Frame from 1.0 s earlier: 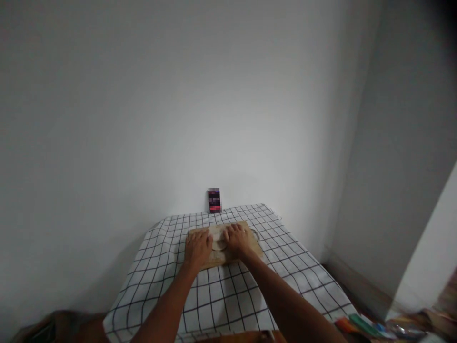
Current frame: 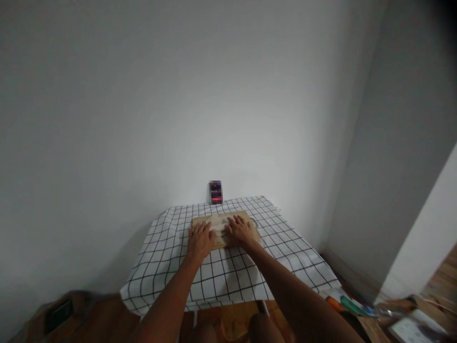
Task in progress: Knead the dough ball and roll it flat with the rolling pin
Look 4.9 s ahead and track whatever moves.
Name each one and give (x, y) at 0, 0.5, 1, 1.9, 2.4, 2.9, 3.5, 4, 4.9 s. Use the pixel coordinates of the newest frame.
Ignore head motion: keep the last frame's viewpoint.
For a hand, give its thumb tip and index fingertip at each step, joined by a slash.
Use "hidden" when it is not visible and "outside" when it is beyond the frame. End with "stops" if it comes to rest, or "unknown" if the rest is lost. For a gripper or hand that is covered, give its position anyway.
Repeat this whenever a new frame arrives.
pale wooden rolling pin: (220, 229) (219, 221) (217, 218) (218, 219) (218, 221) (220, 232) (221, 227) (218, 222) (222, 228)
left hand: (213, 231)/(211, 224) (213, 218)/(210, 217) (213, 207)/(208, 213) (210, 214)/(208, 216) (211, 218)/(209, 216) (212, 228)/(211, 221) (215, 230)/(214, 223) (211, 219)/(209, 218) (214, 224)/(213, 218)
right hand: (227, 226)/(229, 219) (224, 213)/(225, 214) (221, 205)/(226, 213) (225, 210)/(228, 216) (226, 215)/(227, 217) (228, 221)/(229, 224) (229, 219)/(231, 218) (223, 208)/(224, 212) (229, 222)/(228, 221)

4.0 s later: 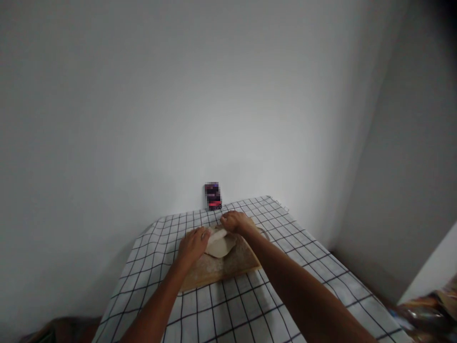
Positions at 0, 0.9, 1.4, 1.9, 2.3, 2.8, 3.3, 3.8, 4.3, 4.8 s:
pale wooden rolling pin: (217, 235) (222, 245) (218, 236) (219, 239) (223, 248) (221, 237) (222, 239) (224, 244) (223, 235) (225, 244)
left hand: (208, 233)/(206, 230) (213, 242)/(211, 232) unknown
right hand: (222, 218)/(224, 222) (232, 238)/(230, 235) (222, 218)/(225, 223) (229, 224)/(231, 229) (232, 244)/(232, 236) (224, 219)/(228, 225) (230, 226)/(232, 231) (231, 232)/(231, 235) (223, 219)/(228, 224) (232, 232)/(233, 235)

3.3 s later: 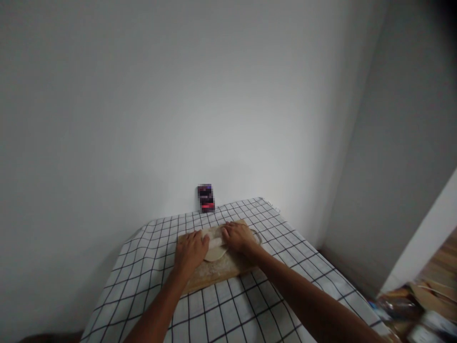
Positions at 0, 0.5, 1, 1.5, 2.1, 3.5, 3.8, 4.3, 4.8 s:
pale wooden rolling pin: (216, 243) (217, 247) (216, 239) (219, 247) (217, 265) (215, 248) (213, 254) (216, 256) (215, 246)
left hand: (205, 237)/(202, 235) (207, 238)/(205, 237) (205, 232)/(204, 234) (209, 239)/(207, 236) (208, 253)/(208, 243) unknown
right hand: (223, 229)/(225, 234) (224, 235)/(225, 239) (217, 222)/(221, 227) (225, 235)/(226, 238) (220, 259)/(227, 247) (221, 236)/(227, 240) (219, 245)/(226, 244) (223, 248)/(224, 245) (216, 225)/(219, 230)

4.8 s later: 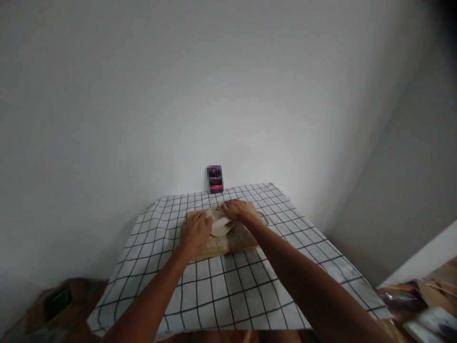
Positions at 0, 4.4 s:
pale wooden rolling pin: (221, 223) (240, 205)
right hand: (223, 204)/(226, 209) (244, 218)/(251, 229)

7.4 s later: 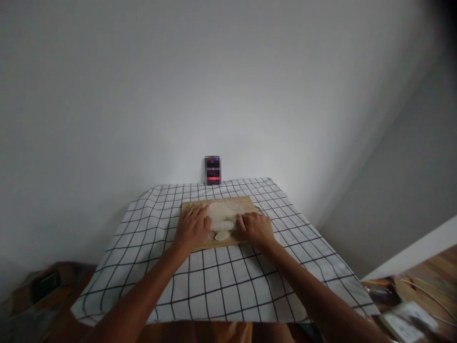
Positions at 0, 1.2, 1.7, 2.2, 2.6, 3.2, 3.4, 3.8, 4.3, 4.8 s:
pale wooden rolling pin: (224, 226) (222, 226) (223, 227) (222, 224) (218, 218) (222, 221) (223, 225) (219, 218) (214, 211) (215, 211)
left hand: (206, 215)/(210, 206) (206, 220)/(208, 210) (205, 219)/(207, 210) (206, 218)/(205, 208) (201, 208)/(200, 203) (205, 213)/(206, 203) (207, 218)/(207, 207) (204, 209)/(205, 204) (199, 195)/(199, 201) (201, 196)/(200, 201)
right hand: (238, 213)/(242, 223) (238, 219)/(241, 226) (238, 218)/(241, 224) (232, 207)/(233, 209) (224, 198)/(225, 202) (236, 208)/(232, 207) (237, 214)/(233, 213) (230, 201)/(230, 204) (225, 193)/(226, 196) (227, 194)/(227, 197)

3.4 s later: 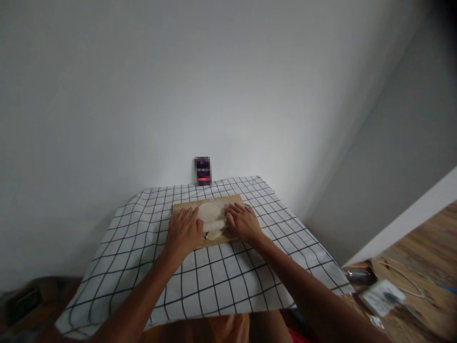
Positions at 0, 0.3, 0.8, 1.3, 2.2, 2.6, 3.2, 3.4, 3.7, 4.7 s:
pale wooden rolling pin: (214, 226) (211, 219) (206, 213) (206, 213) (212, 225) (211, 222) (208, 210) (208, 208) (209, 209) (210, 218)
left hand: (198, 220)/(198, 209) (195, 212)/(196, 206) (190, 198)/(190, 203) (192, 198)/(191, 204) (195, 221)/(200, 216) (195, 215)/(198, 209) (195, 194)/(193, 199) (193, 194)/(192, 197) (194, 195)/(192, 197) (194, 214)/(198, 212)
right hand: (228, 214)/(224, 213) (220, 201)/(220, 204) (216, 194)/(217, 197) (218, 195)/(218, 197) (227, 217)/(225, 213) (224, 208)/(224, 210) (220, 191)/(222, 196) (220, 190)/(222, 195) (220, 193)/(222, 197) (224, 209)/(225, 213)

